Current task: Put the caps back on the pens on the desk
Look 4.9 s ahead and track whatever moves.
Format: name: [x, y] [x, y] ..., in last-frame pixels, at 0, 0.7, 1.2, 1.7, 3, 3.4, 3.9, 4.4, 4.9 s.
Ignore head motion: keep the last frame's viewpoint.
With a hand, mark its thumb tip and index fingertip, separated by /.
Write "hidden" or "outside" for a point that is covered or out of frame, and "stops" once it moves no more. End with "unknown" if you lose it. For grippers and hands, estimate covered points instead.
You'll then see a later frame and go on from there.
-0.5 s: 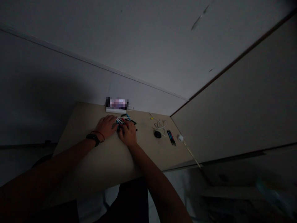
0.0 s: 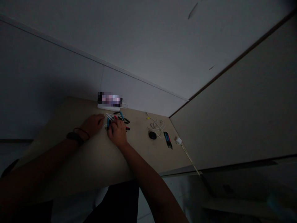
red pen barrel: hidden hidden hidden hidden [101, 117] [96, 108] [102, 114] [101, 119] [101, 119]
left hand: [103, 121]/[106, 119] [99, 121]/[103, 119] [103, 123]/[105, 120] [105, 124]/[110, 119] [107, 117]/[106, 118] [95, 108]/[98, 114] [105, 115]/[103, 114] [108, 119]/[107, 116] [107, 119]/[107, 118]
right hand: [109, 129]/[108, 127] [120, 122]/[119, 124] [129, 120]/[129, 120] [119, 125]/[120, 123] [120, 121]/[120, 120] [112, 128]/[112, 127] [114, 131]/[114, 131] [114, 132]/[114, 131] [117, 128]/[116, 128]

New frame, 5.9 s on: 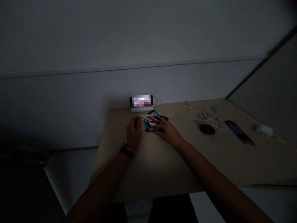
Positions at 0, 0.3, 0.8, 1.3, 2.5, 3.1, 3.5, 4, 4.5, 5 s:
red pen barrel: [136, 121] [138, 121] [138, 123] [144, 128] [147, 128] [144, 128] [144, 127] [142, 126] [139, 125] [139, 124]
black pen cap: [160, 130] [160, 130] [160, 131] [161, 119] hidden [154, 124] [153, 124] [153, 125] [161, 130] [159, 132]
left hand: [140, 120]/[141, 120] [141, 121]/[142, 122] [141, 122]/[142, 125] [150, 127]/[150, 129] [153, 130]/[154, 127] [150, 128]/[151, 125] [150, 127]/[151, 124] [149, 125]/[149, 123] [149, 125]/[147, 124] [147, 123]/[146, 122]
right hand: [156, 132]/[154, 130] [156, 132]/[155, 131] [156, 132]/[155, 132] [161, 120]/[161, 118] unknown

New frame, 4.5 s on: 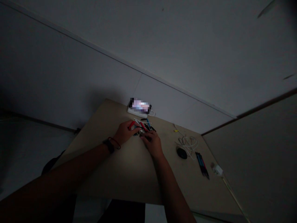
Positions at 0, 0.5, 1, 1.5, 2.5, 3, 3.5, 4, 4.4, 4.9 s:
red pen barrel: [131, 125] [132, 124] [133, 125] [134, 127] [135, 130] stops
left hand: [140, 129]/[138, 127] [140, 127]/[139, 126] [138, 126]/[141, 123] [141, 129]/[134, 134] [141, 131]/[135, 135] stops
right hand: [142, 137]/[142, 135] [140, 138]/[138, 137] [144, 133]/[144, 133] [141, 135]/[141, 134] [140, 136]/[140, 139] [141, 135]/[140, 142] [140, 136]/[141, 140] [140, 137]/[142, 139] [140, 136]/[141, 141] [141, 135]/[139, 141]

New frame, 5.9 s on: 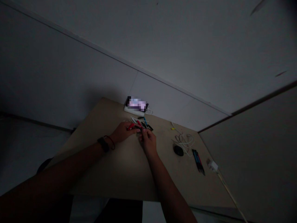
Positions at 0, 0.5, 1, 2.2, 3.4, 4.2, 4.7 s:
red pen barrel: [131, 126] [128, 124] [129, 124] [132, 131] [124, 118] stops
black pen grip piece: [140, 128] [143, 134] [141, 130] [138, 130] [128, 116] stops
left hand: [139, 130]/[140, 128] [134, 124]/[135, 122] [134, 126]/[137, 123] [137, 132]/[140, 130] [130, 119]/[129, 120] stops
right hand: [144, 129]/[141, 134] [139, 134]/[139, 132] [141, 132]/[140, 133] [140, 132]/[138, 132] [139, 133]/[137, 134] [136, 135]/[135, 137] [136, 135]/[134, 137]

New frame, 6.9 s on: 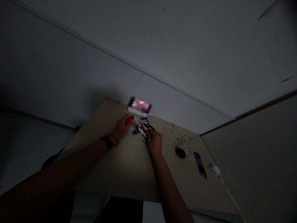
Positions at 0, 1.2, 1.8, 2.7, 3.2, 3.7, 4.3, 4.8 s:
black pen grip piece: [132, 117] [131, 115] [131, 115] [134, 117] [136, 123] stops
white pen refill: hidden hidden hidden [144, 119] [153, 120] [152, 121] [145, 123] [143, 124]
left hand: [134, 120]/[133, 121] [132, 117]/[131, 119] [132, 117]/[131, 119] [135, 120]/[134, 120] [138, 125]/[137, 123] stops
right hand: [149, 134]/[146, 133] [142, 128]/[143, 129] [139, 143]/[139, 143] [146, 121]/[146, 121] [151, 120]/[150, 123] [149, 120]/[148, 123] [146, 121]/[144, 120] [147, 121]/[143, 124]

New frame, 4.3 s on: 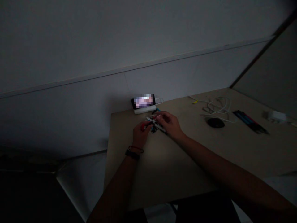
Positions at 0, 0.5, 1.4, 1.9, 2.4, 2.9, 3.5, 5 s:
black pen grip piece: [149, 123] [150, 124] [143, 121] [147, 122] [143, 119] stops
left hand: [152, 125]/[151, 123] [153, 126]/[152, 123] [146, 122]/[145, 121] [150, 124]/[149, 122] [144, 121]/[146, 122] stops
right hand: [156, 118]/[154, 116] [157, 117]/[155, 120] [154, 123]/[154, 125] [156, 121]/[155, 121] [151, 135]/[148, 133] [151, 133]/[149, 135] [153, 131]/[153, 131] [153, 127]/[153, 127]

